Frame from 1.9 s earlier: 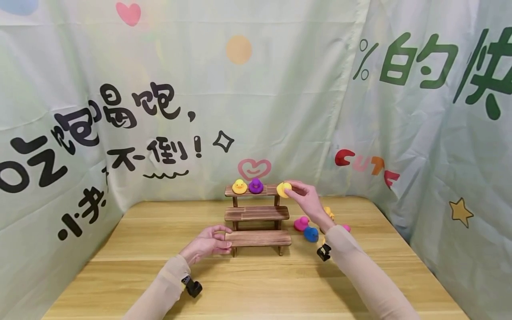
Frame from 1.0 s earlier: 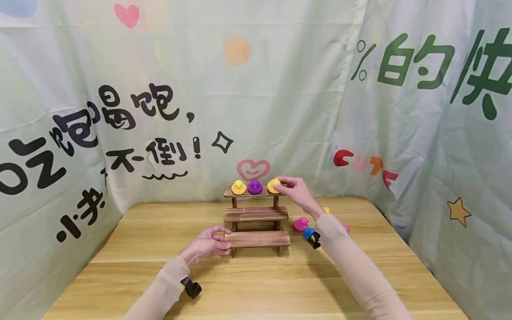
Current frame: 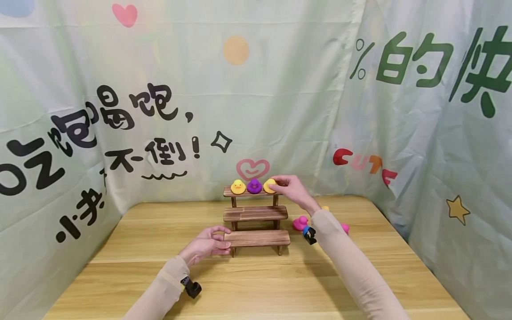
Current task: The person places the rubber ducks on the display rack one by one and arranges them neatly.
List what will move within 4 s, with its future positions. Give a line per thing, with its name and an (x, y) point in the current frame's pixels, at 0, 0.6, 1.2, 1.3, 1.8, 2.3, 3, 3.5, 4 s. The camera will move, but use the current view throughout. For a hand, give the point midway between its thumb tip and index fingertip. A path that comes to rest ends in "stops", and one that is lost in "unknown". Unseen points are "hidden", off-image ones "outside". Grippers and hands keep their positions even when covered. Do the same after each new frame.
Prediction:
right hand: (272, 184) (273, 184) (273, 184) (273, 184) (276, 181) (286, 183) (300, 196) (310, 206) (315, 216)

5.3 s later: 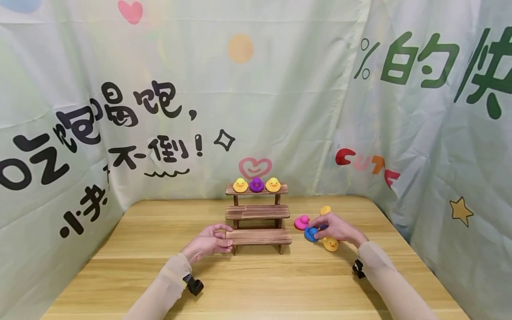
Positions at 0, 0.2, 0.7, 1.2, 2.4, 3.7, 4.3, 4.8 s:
blue rubber duck: (311, 234) (311, 234) (311, 235) (311, 233) (307, 220) (290, 211) (275, 210) (264, 211)
right hand: (316, 233) (315, 235) (315, 235) (315, 233) (310, 219) (294, 209) (278, 208) (266, 208)

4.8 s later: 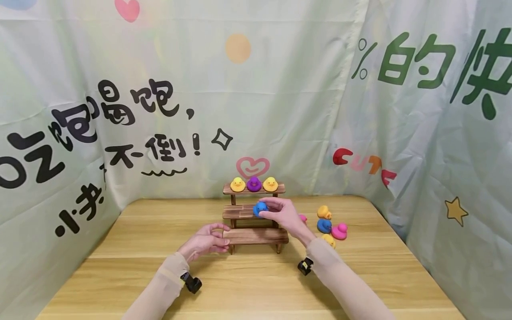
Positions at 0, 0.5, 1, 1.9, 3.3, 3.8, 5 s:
blue rubber duck: (261, 210) (251, 209) (241, 208) stops
right hand: (263, 208) (253, 208) (243, 207) (240, 207) (249, 204) (263, 206) (292, 220)

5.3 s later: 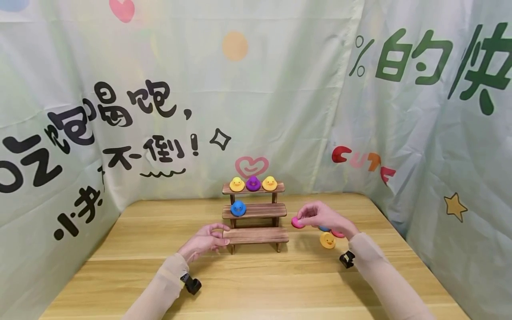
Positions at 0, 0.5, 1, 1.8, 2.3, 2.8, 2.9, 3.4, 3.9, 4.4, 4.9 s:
yellow rubber duck: (327, 240) (327, 240) (327, 240) (327, 243) (322, 240) (318, 236) (317, 234) (310, 226) (305, 222) (298, 219) (289, 214)
right hand: (303, 223) (324, 229) (332, 238) (330, 244) (326, 240) (323, 235) (321, 235) (315, 226) (310, 222) (301, 218) (295, 212)

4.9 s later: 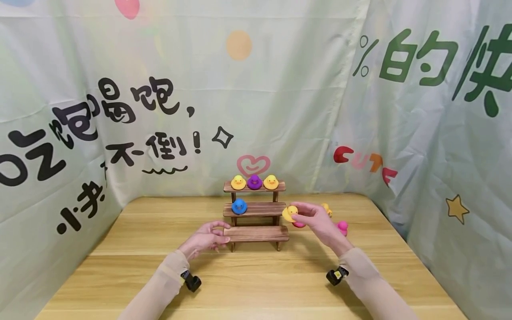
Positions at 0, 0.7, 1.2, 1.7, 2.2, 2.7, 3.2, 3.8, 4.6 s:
yellow rubber duck: (290, 213) (277, 207) (269, 205) (260, 206) (257, 205) stops
right hand: (296, 211) (283, 204) (272, 203) (265, 203) (259, 203) (258, 204) (258, 204) (259, 202) (274, 199)

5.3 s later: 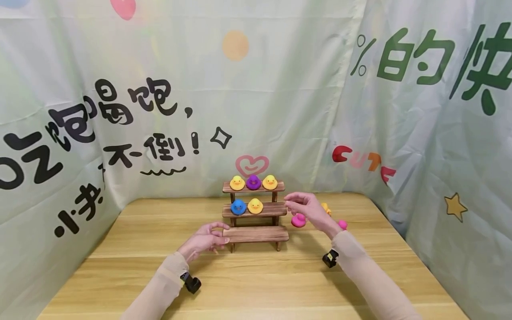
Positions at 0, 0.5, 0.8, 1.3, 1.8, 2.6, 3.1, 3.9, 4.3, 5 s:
blue rubber duck: (324, 223) (324, 223) (324, 223) (324, 223) (324, 223) (324, 223) (323, 224) (323, 224) (322, 219) (312, 218)
right hand: (289, 202) (305, 203) (311, 205) (317, 207) (324, 214) (330, 218) (327, 221) (328, 223) (327, 218) (317, 217)

